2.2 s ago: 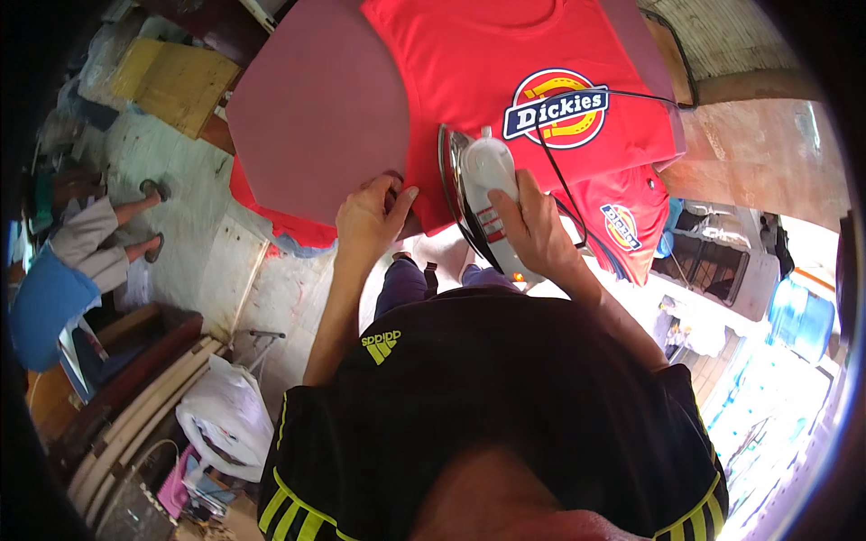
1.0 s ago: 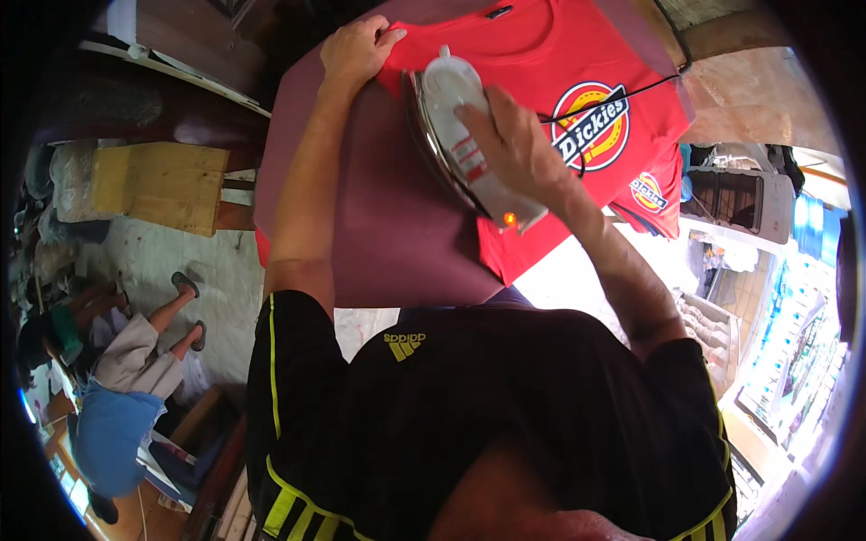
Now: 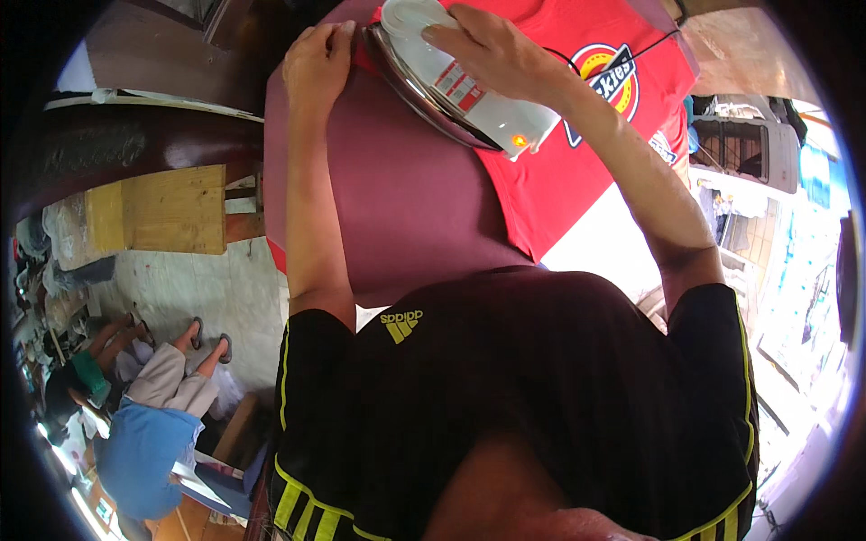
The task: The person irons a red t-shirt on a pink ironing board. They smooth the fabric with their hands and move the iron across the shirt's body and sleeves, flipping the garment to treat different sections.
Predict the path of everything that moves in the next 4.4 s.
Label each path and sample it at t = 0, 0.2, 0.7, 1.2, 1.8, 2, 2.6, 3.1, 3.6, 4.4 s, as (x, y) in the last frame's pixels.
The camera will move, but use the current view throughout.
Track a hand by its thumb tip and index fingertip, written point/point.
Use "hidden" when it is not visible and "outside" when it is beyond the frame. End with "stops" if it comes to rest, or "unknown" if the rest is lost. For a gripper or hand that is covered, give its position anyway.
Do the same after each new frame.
white electric iron: (453, 78) (500, 121) (523, 138) (504, 98) (479, 75) (466, 76) (432, 76) (570, 206) (671, 264) (678, 61)
red sleeveless Dickies shirt: (562, 95) (568, 78) (575, 69) (577, 65) (580, 71) (580, 71) (580, 71) (552, 90) (548, 68) (548, 68)
left hand: (354, 25)/(343, 31) (401, 19)/(371, 20) (388, 15)/(364, 22) (387, 13)/(365, 20) (362, 37)/(350, 37) (362, 39)/(349, 36) (324, 41)/(318, 36) (371, 39)/(352, 28) (545, 85)/(534, 58) (608, 94)/(582, 49)
right hand: (463, 50)/(444, 30) (505, 110)/(496, 90) (531, 126)/(528, 114) (507, 57)/(509, 73) (466, 46)/(462, 43) (476, 62)/(446, 37) (440, 57)/(415, 28) (592, 227)/(589, 204) (688, 243)/(680, 254) (681, 46)/(679, 35)

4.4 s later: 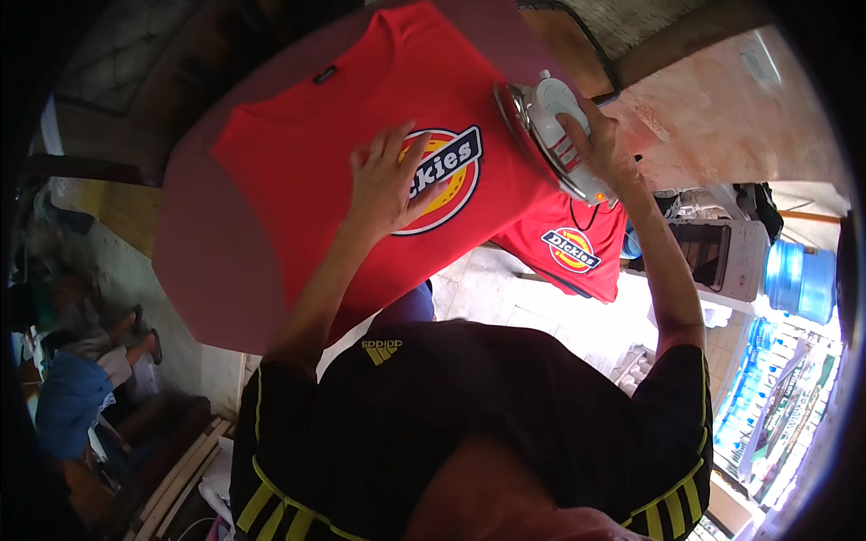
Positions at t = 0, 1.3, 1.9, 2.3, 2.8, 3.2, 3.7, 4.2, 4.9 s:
white electric iron: (558, 138) (449, 27) (481, 42) (459, 36) (372, 105) (355, 115) (432, 29) (345, 56) (334, 60)
red sleeveless Dickies shirt: (399, 151) (399, 170) (400, 172) (398, 164) stops
left hand: (442, 184)/(422, 135) (375, 22)/(371, 19) (363, 25)/(366, 24) (304, 112)/(271, 105) (274, 146)/(246, 135) (272, 148)/(249, 134) (275, 148)/(256, 132) (283, 148)/(262, 131) (283, 147)/(260, 132)
right hand: (560, 118)/(567, 105) outside (460, 24)/(463, 20) (445, 25)/(440, 16) (359, 103)/(352, 79) (348, 111)/(343, 85) (424, 8)/(422, 4) (346, 45)/(343, 36) (313, 51)/(326, 41)

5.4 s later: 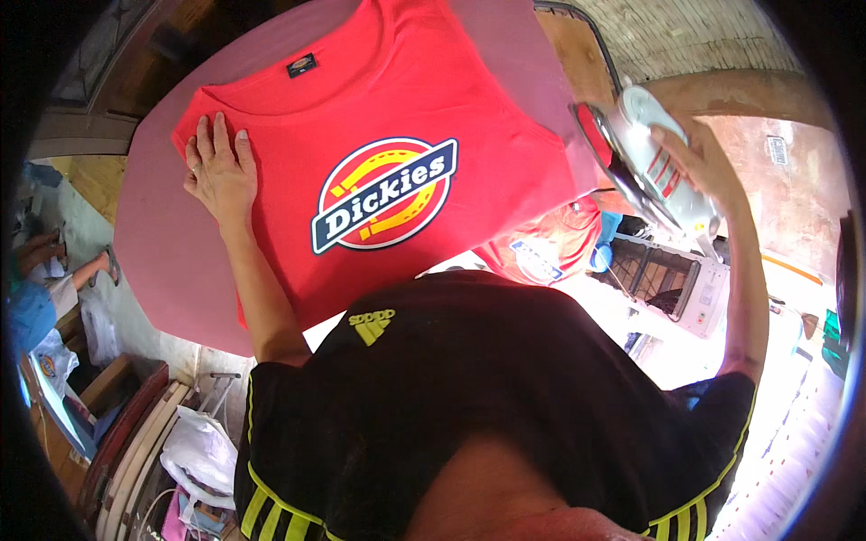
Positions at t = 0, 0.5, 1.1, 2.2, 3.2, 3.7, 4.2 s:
white electric iron: (649, 165) (519, 116) (491, 93) (603, 95) (636, 193) stops
red sleeveless Dickies shirt: (372, 160) (372, 160) (372, 160) (351, 167) (422, 260) (487, 381) (576, 257)
right hand: (651, 128)/(642, 122) (506, 93)/(504, 61) (474, 83)/(474, 59) (601, 63)/(623, 57) (609, 307)/(613, 299) (639, 420)/(642, 417) (663, 349)/(668, 345)

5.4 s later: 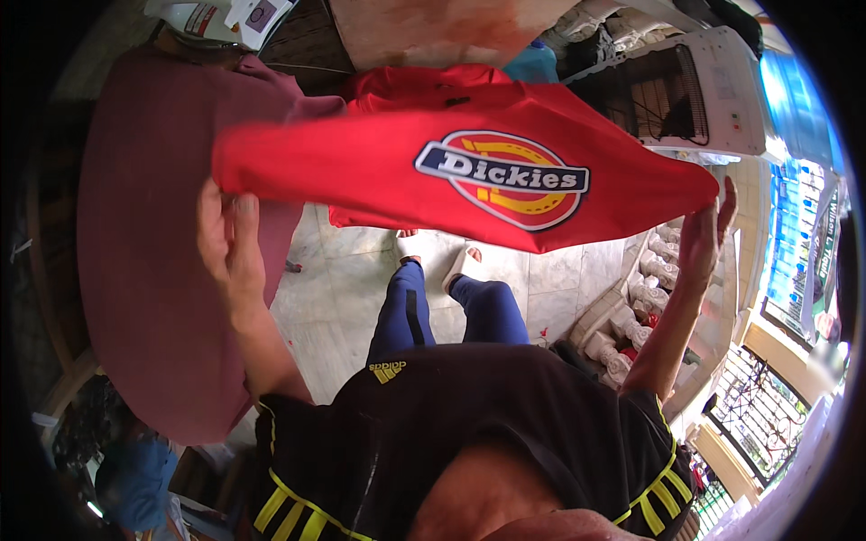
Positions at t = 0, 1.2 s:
red sleeveless Dickies shirt: (474, 156) (505, 122)
left hand: (252, 190)/(246, 169) (213, 135)/(213, 132)
right hand: (713, 201)/(720, 174) (706, 134)/(710, 125)

